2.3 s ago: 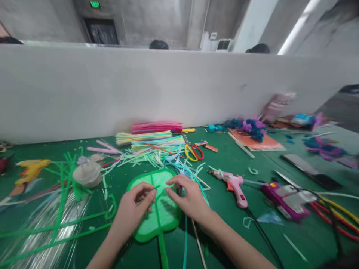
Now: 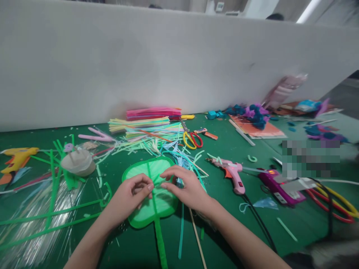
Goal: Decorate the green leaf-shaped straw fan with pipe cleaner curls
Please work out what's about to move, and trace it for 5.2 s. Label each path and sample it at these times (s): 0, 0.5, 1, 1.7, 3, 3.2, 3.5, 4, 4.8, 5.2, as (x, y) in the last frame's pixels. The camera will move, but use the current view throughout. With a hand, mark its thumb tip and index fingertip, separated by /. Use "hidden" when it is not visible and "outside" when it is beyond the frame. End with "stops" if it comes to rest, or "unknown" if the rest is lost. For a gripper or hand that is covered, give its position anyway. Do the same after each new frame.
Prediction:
green pipe cleaner: (157, 182) (158, 186) (155, 178) (158, 188) (150, 203) (153, 193) (153, 191) (154, 192) (160, 180) (158, 185)
green pipe cleaner: (158, 182) (159, 186) (157, 178) (159, 187) (151, 204) (154, 193) (154, 191) (155, 192) (162, 181) (159, 185)
left hand: (157, 187)/(153, 189) (158, 186)/(156, 191) (156, 181)/(153, 185) (159, 181)/(162, 197) (162, 184)/(161, 201) (160, 182)/(160, 184) (159, 181)/(159, 187) (160, 184)/(158, 189) (157, 185)/(156, 185) (155, 188)/(155, 193)
right hand: (161, 185)/(160, 179) (158, 186)/(161, 190) (162, 180)/(162, 175) (164, 176)/(166, 179) (161, 180)/(162, 187) (162, 178)/(163, 180) (160, 182)/(160, 185) (161, 180)/(158, 178) (177, 163)/(178, 167) (163, 186)/(159, 183)

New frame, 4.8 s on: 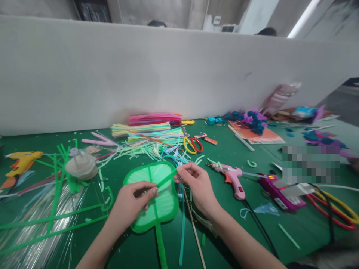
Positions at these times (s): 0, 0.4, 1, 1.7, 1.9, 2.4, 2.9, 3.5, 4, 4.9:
green pipe cleaner: (161, 184) (159, 189) (159, 194) (158, 193) (160, 196) (163, 204) (163, 208) (164, 206) (165, 206) (168, 209)
green pipe cleaner: (163, 185) (160, 189) (160, 195) (160, 194) (163, 198) (166, 206) (167, 210) (168, 208) (170, 209) (172, 212)
left hand: (159, 189)/(157, 189) (157, 192)/(156, 197) (156, 192)/(156, 191) (149, 180)/(146, 183) (151, 180)/(148, 183) (159, 187)/(153, 198) (159, 187)/(153, 198) (160, 189)/(156, 197) (157, 185)/(157, 189) (157, 189)/(157, 187)
right hand: (178, 167)/(178, 171) (165, 190)/(160, 187) (162, 198)/(161, 198) (159, 197)/(160, 197) (158, 200)/(160, 199) (158, 202)/(158, 200) (157, 205)/(159, 202) (158, 205)/(158, 205) (159, 203)/(158, 205) (158, 206)/(161, 209)

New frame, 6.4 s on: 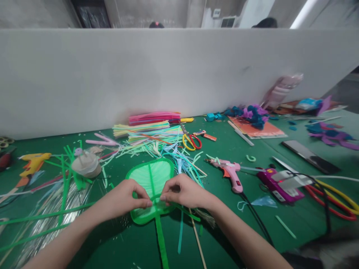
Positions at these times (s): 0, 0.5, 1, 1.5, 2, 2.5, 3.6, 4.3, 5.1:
green pipe cleaner: (164, 200) (167, 197) (165, 204) (159, 191) (157, 186) (157, 187) (158, 184) (159, 178) (163, 195)
green pipe cleaner: (171, 204) (172, 198) (169, 208) (161, 193) (158, 186) (159, 187) (159, 183) (161, 177) (164, 196)
left hand: (154, 203)/(149, 209) (152, 191)/(149, 199) (152, 203)/(146, 210) (159, 191)/(156, 198) (157, 185)/(155, 190) (154, 190)/(154, 187) (160, 187)/(156, 190) (157, 182)/(156, 186) (163, 195)/(161, 200)
right hand: (160, 199)/(164, 203) (160, 195)/(162, 195) (155, 199)/(154, 197) (154, 186)/(160, 191) (156, 181)/(159, 187) (161, 184)/(162, 190) (161, 181)/(160, 187) (163, 176)/(162, 186) (163, 191)/(163, 197)

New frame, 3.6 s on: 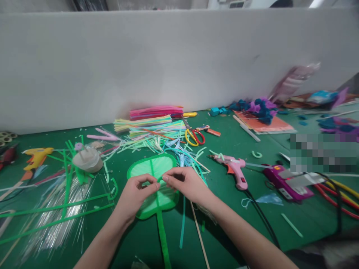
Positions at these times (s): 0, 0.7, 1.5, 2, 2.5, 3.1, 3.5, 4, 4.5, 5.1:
green pipe cleaner: (160, 180) (161, 174) (165, 192) (162, 187) (162, 200) (161, 186) (161, 178) (164, 194) (162, 189) (161, 176)
green pipe cleaner: (161, 179) (163, 173) (166, 192) (166, 191) (163, 200) (163, 186) (162, 178) (165, 194) (163, 190) (163, 176)
left hand: (161, 184)/(158, 186) (159, 178)/(157, 182) (165, 191)/(163, 196) (161, 185)/(159, 189) (161, 195)/(158, 201) (161, 186)/(158, 188) (159, 178)/(158, 181) (163, 194)/(162, 199) (164, 190)/(161, 197) (156, 177)/(155, 182)
right hand: (162, 178)/(162, 183) (165, 172)/(164, 182) (165, 187)/(165, 193) (163, 187)/(163, 194) (165, 197)/(163, 203) (166, 187)/(165, 195) (166, 179)/(165, 189) (169, 191)/(169, 200) (165, 187)/(165, 197) (168, 175)/(167, 185)

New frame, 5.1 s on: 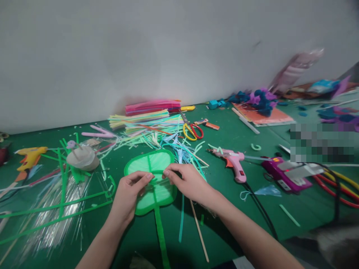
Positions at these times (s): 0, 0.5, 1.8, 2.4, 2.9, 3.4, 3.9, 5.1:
green pipe cleaner: (158, 173) (157, 171) (139, 163) (139, 161) (141, 161) (137, 162) stops
green pipe cleaner: (160, 173) (160, 170) (143, 159) (143, 157) (143, 159) (139, 161) (142, 157) (139, 158)
left hand: (153, 174)/(152, 178) (154, 175)/(152, 180) (137, 170)/(137, 166) (135, 170)/(136, 166) (137, 175)/(141, 167) (133, 174)/(138, 165) (136, 174)/(139, 162) (137, 173)/(140, 168)
right hand: (165, 171)/(165, 181) (165, 169)/(163, 177) (145, 158)/(145, 156) (148, 156)/(146, 152) (147, 155)/(147, 156) (141, 168)/(140, 168) (148, 156)/(143, 158) (143, 158)/(142, 157)

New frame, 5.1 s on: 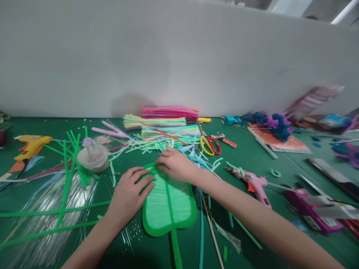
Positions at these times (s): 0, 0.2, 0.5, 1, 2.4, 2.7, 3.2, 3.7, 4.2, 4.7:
green pipe cleaner: (155, 167) (155, 168) (155, 166) (156, 160) (161, 167) (160, 168) (162, 167) (166, 166) (179, 167) (198, 205)
left hand: (153, 185)/(155, 178) (154, 181)/(154, 178) (153, 179)/(153, 178) (151, 178)/(150, 174) (149, 186)/(152, 179) (150, 185)/(153, 179) (151, 186)/(155, 172) (153, 189)/(157, 176) (149, 182)/(150, 165) (149, 176)/(151, 176)
right hand: (159, 167)/(157, 166) (159, 166)/(159, 168) (161, 166)/(156, 165) (160, 159)/(156, 159) (166, 164)/(162, 166) (164, 164)/(160, 166) (165, 164)/(160, 167) (168, 162)/(166, 165) (193, 167)/(190, 169) (195, 182)/(192, 179)

